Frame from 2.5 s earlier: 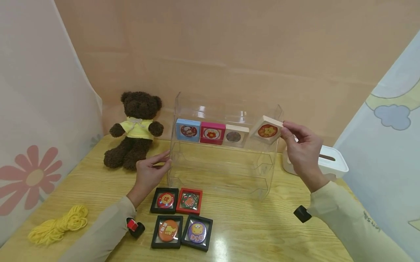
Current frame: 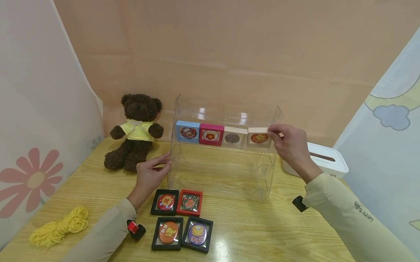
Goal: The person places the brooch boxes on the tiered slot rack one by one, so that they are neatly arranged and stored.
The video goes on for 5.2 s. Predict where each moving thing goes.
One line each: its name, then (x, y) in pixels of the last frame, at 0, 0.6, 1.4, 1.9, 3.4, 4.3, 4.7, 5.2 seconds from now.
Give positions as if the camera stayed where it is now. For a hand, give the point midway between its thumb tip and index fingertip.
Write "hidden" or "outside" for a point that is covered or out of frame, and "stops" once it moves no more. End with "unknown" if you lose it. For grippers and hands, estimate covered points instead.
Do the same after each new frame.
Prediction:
right hand: (274, 132) (272, 137) (272, 136) (263, 148) (212, 225) (207, 238) (210, 241) (213, 240)

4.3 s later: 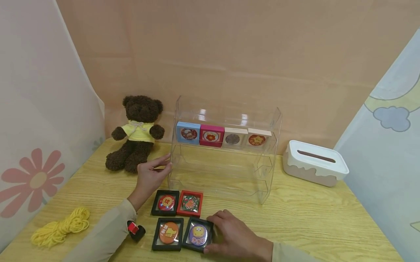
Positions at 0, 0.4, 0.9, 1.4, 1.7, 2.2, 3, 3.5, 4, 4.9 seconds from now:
black box with purple brooch: (198, 235) (202, 237) (203, 241) (205, 242) (210, 240) (216, 239) (221, 214) (220, 189) (216, 174) (203, 157)
right hand: (207, 238) (210, 241) (213, 241) (218, 238) (223, 233) (229, 230) (237, 207) (238, 188) (233, 175) (220, 157)

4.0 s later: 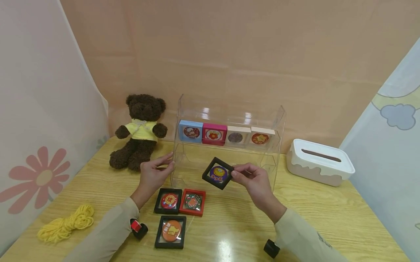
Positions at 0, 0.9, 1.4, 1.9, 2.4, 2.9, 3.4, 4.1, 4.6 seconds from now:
black box with purple brooch: (219, 173) (206, 156) (202, 151) (199, 150) (193, 155) (191, 157) stops
right hand: (236, 174) (223, 156) (217, 151) (213, 150) (206, 153) (202, 154) (199, 154) (206, 155) (205, 177)

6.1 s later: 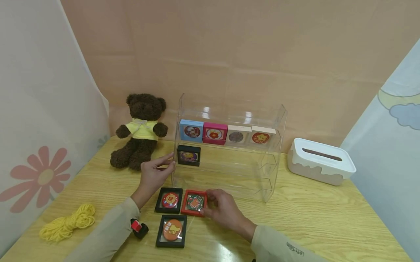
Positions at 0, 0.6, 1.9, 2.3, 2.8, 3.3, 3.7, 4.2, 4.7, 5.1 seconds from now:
red box with dark floral brooch: (195, 203) (196, 205) (199, 204) (202, 204) (206, 200) (209, 195) (210, 190) (213, 182) (214, 173) (215, 165)
right hand: (205, 204) (206, 205) (209, 202) (212, 200) (217, 195) (223, 189) (225, 186) (227, 181) (229, 170) (231, 161)

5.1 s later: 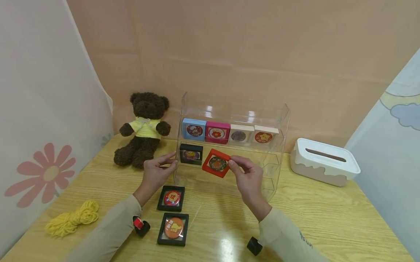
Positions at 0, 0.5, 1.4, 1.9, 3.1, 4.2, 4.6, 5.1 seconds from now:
red box with dark floral brooch: (217, 164) (220, 153) (217, 153) (215, 156) stops
right hand: (233, 160) (236, 150) (230, 149) (227, 153) (226, 153) (189, 206) (185, 222) (182, 230)

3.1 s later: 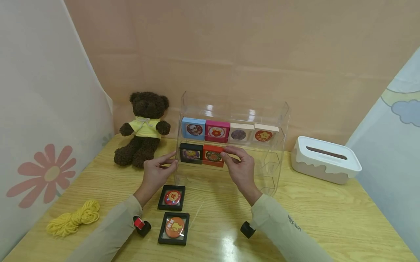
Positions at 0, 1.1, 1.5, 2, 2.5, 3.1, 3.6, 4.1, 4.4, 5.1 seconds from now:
black box with orange brooch: (174, 228) (174, 228) (174, 228) (174, 228) (175, 228) (176, 228) (175, 228) (178, 229) (182, 230) (198, 223)
right hand: (226, 152) (190, 205) (186, 221) (183, 229) (184, 230) (184, 230) (186, 225) (188, 221) (193, 221) (209, 215)

